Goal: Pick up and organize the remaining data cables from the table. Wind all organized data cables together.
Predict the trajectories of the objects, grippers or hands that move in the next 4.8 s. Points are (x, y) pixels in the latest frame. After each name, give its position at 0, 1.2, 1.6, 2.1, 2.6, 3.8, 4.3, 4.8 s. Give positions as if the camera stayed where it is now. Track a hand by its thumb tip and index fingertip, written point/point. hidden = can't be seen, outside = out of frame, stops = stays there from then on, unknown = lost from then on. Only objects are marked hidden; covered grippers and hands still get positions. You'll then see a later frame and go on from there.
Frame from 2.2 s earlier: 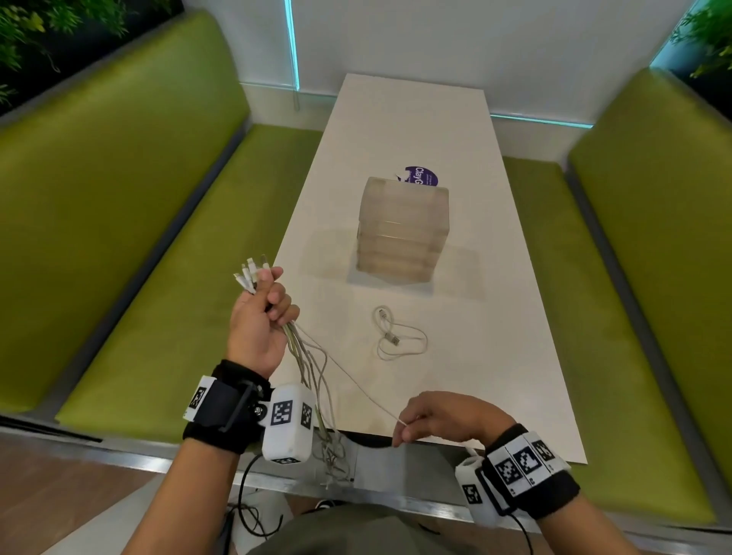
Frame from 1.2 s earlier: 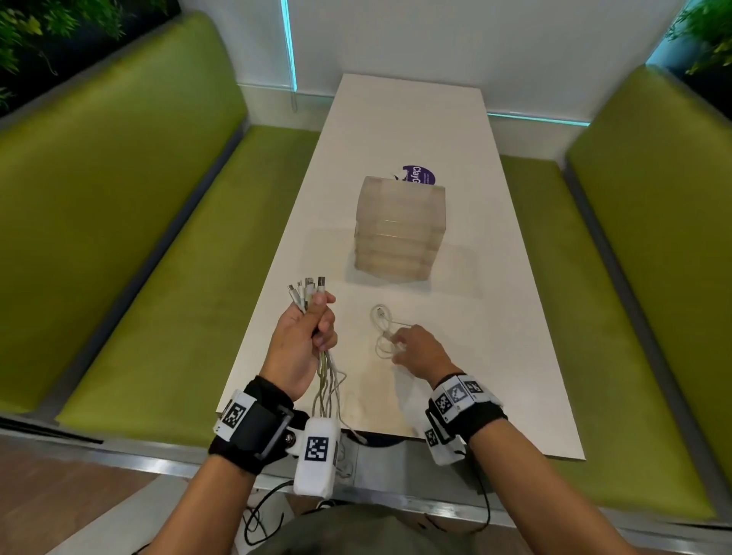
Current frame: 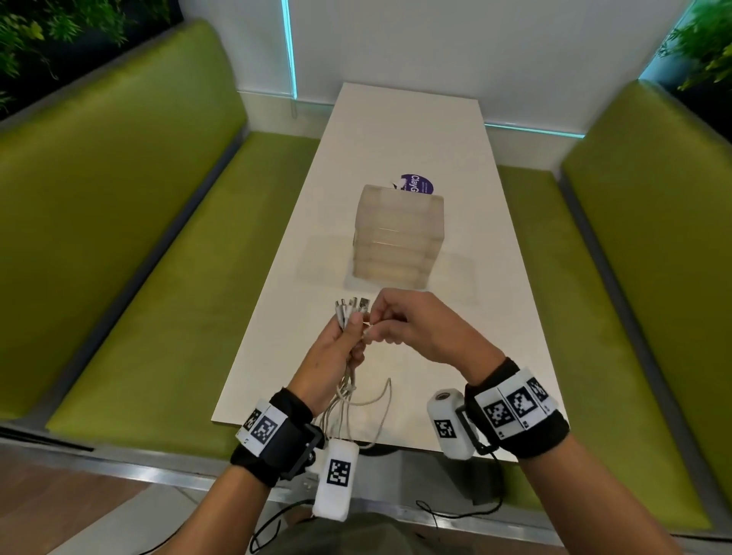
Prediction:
bundle of white data cables: (345, 368) (329, 371) (329, 372) (350, 378) (367, 382) (390, 355) (400, 366) (396, 340)
left hand: (359, 313)/(374, 321) (326, 300)/(342, 300) (325, 296)/(343, 299) (353, 309)/(370, 305) (387, 326)/(394, 304) (393, 361)/(390, 387) (384, 393)/(397, 390) (398, 344)/(402, 364)
right hand: (371, 332)/(375, 327) (347, 438)/(342, 416) (375, 466)/(368, 448) (334, 417)/(336, 368) (353, 425)/(347, 363) (396, 315)/(380, 332) (408, 297)/(406, 315) (390, 316)/(385, 300)

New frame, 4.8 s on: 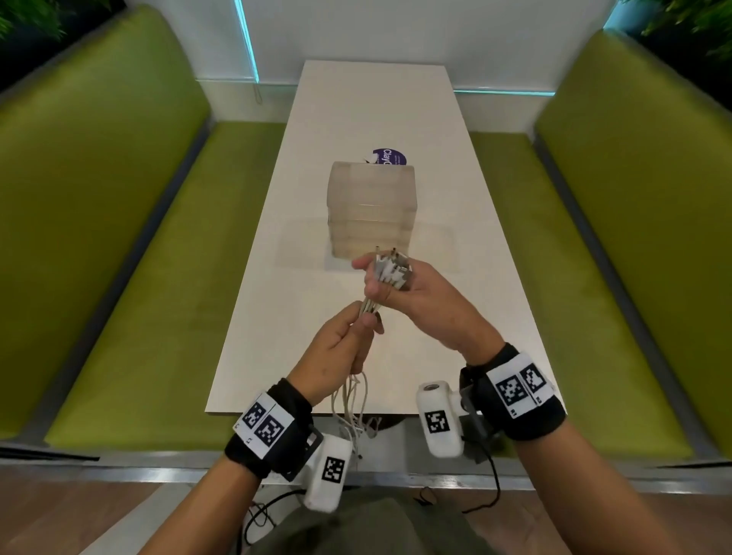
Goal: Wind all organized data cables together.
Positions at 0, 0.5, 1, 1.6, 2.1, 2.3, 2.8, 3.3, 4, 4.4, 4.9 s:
bundle of white data cables: (371, 309) (364, 339) (355, 328) (340, 344) (346, 341) (354, 350) (369, 327) (381, 312) (387, 302) (353, 361) (351, 369)
left hand: (372, 312)/(380, 331) (370, 343)/(359, 365) (358, 356)/(352, 362) (319, 285)/(343, 283) (324, 275)/(352, 291) (337, 278)/(358, 305) (346, 311)/(370, 289) (369, 329)/(395, 359) (354, 351)/(346, 383) (339, 291)/(367, 377) (370, 346)/(354, 379)
right hand: (361, 285)/(357, 271) (369, 370)/(356, 324) (371, 323)/(388, 335) (330, 320)/(336, 318) (337, 342)/(335, 357) (340, 347)/(339, 367) (358, 314)/(346, 344) (373, 288)/(367, 306) (379, 304)/(383, 324) (384, 353)/(381, 364) (368, 361)/(361, 358)

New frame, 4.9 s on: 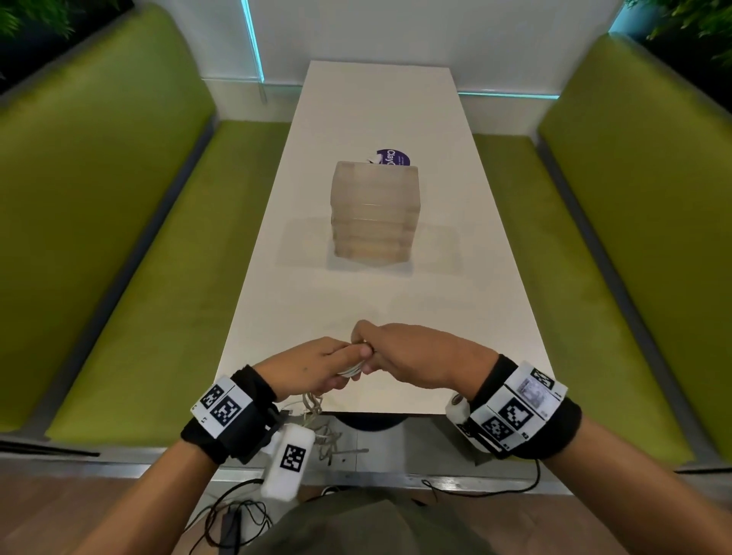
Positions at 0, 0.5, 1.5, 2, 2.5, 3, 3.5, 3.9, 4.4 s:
bundle of white data cables: (352, 367) (359, 367) (380, 289) (373, 292) (352, 305) (348, 316) (347, 329) (356, 337) (362, 328)
left hand: (372, 344)/(356, 378) (371, 350)/(352, 382) (368, 356)/(365, 378) (383, 324)/(386, 309) (320, 268)/(363, 264) (359, 275)/(359, 285) (374, 292)/(366, 292) (380, 288)/(366, 311) (386, 285)/(375, 290)
right hand: (370, 360)/(363, 356) (350, 385)/(360, 362) (392, 294)/(424, 308) (383, 304)/(406, 323) (345, 308)/(346, 314) (333, 346)/(324, 323) (329, 350)/(332, 359) (333, 353)/(346, 361) (341, 342)/(351, 372)

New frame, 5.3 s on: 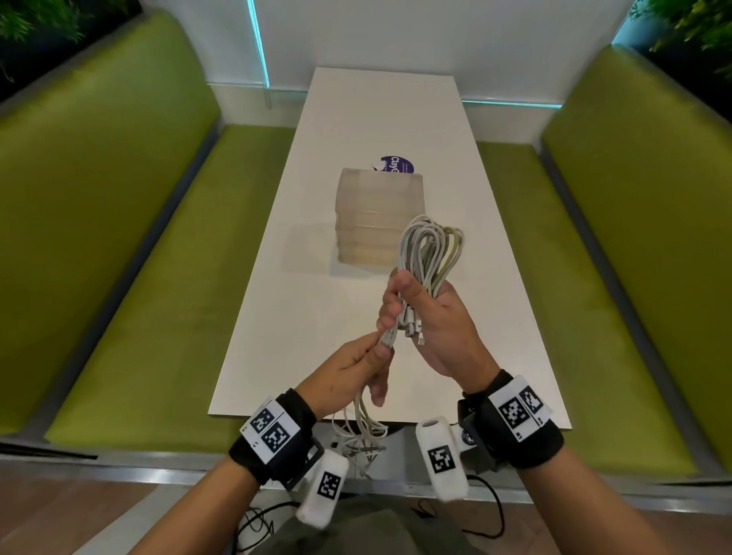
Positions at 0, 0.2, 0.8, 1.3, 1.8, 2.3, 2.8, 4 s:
bundle of white data cables: (421, 275) (418, 274) (438, 267) (394, 342) (381, 385) (392, 390) (395, 337) (357, 319)
left hand: (393, 340)/(385, 369) (396, 345)/(377, 371) (371, 345)/(359, 378) (390, 370)/(389, 390) (412, 393)/(397, 405) (409, 400)/(388, 422) (361, 330)/(398, 374) (322, 270)/(354, 278)
right hand: (398, 272)/(387, 293) (391, 275)/(386, 294) (414, 281)/(422, 304) (403, 372)/(424, 371) (394, 376)/(394, 370) (398, 405)/(402, 410) (402, 352)/(408, 354) (344, 342)/(350, 339)

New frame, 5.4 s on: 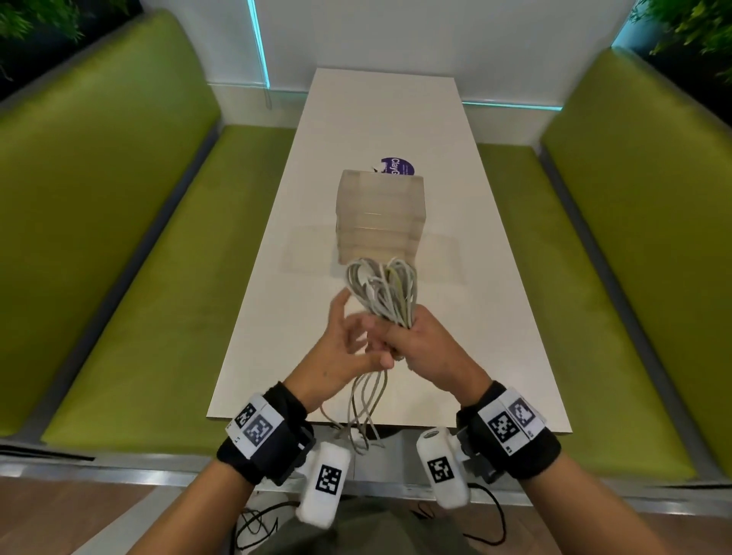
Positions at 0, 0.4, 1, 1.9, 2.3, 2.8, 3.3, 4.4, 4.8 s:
bundle of white data cables: (383, 307) (406, 286) (418, 274) (371, 367) (389, 362) (384, 369) (380, 344) (350, 310) (349, 313)
left hand: (396, 356)/(368, 292) (397, 349)/(389, 350) (375, 343)/(370, 364) (382, 318)/(396, 350) (407, 382)/(407, 360) (400, 386)/(401, 365) (397, 388)/(385, 331) (329, 283)/(343, 279) (373, 292)/(350, 274)
right hand: (363, 321)/(364, 338) (380, 296)/(388, 314) (396, 288)/(406, 303) (392, 341)/(378, 340) (399, 372)/(396, 353) (398, 389)/(387, 362) (399, 341)/(401, 330) (329, 344)/(347, 329) (341, 341)/(343, 333)

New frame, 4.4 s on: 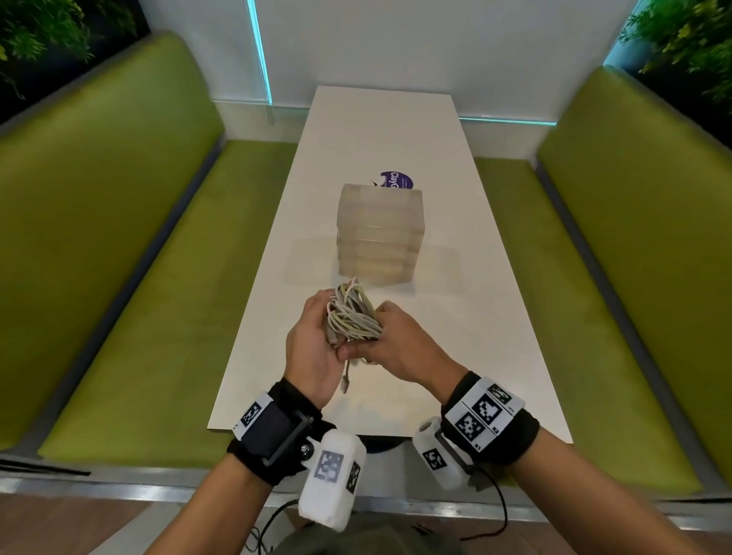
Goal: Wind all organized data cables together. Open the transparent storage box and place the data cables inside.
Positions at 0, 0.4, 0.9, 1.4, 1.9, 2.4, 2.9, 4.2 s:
bundle of white data cables: (351, 320) (350, 324) (353, 328) (353, 334) (322, 298) (300, 287) (318, 332) (327, 339)
translucent storage box with drawers: (380, 233) (380, 233) (380, 233) (380, 233) (380, 233) (377, 233) (372, 277) (375, 281)
left hand: (331, 294)/(344, 290) (374, 303)/(351, 286) (365, 297)/(357, 285) (363, 298)/(356, 294) (329, 267)/(314, 261) (304, 252)/(292, 247) (338, 294)/(332, 282) (343, 295)/(337, 285)
right hand: (331, 354)/(348, 339) (342, 352)/(344, 344) (339, 360)/(347, 358) (337, 359)/(342, 362) (307, 319)/(313, 320) (342, 253)/(358, 242) (408, 301)/(397, 278) (377, 398)/(369, 383)

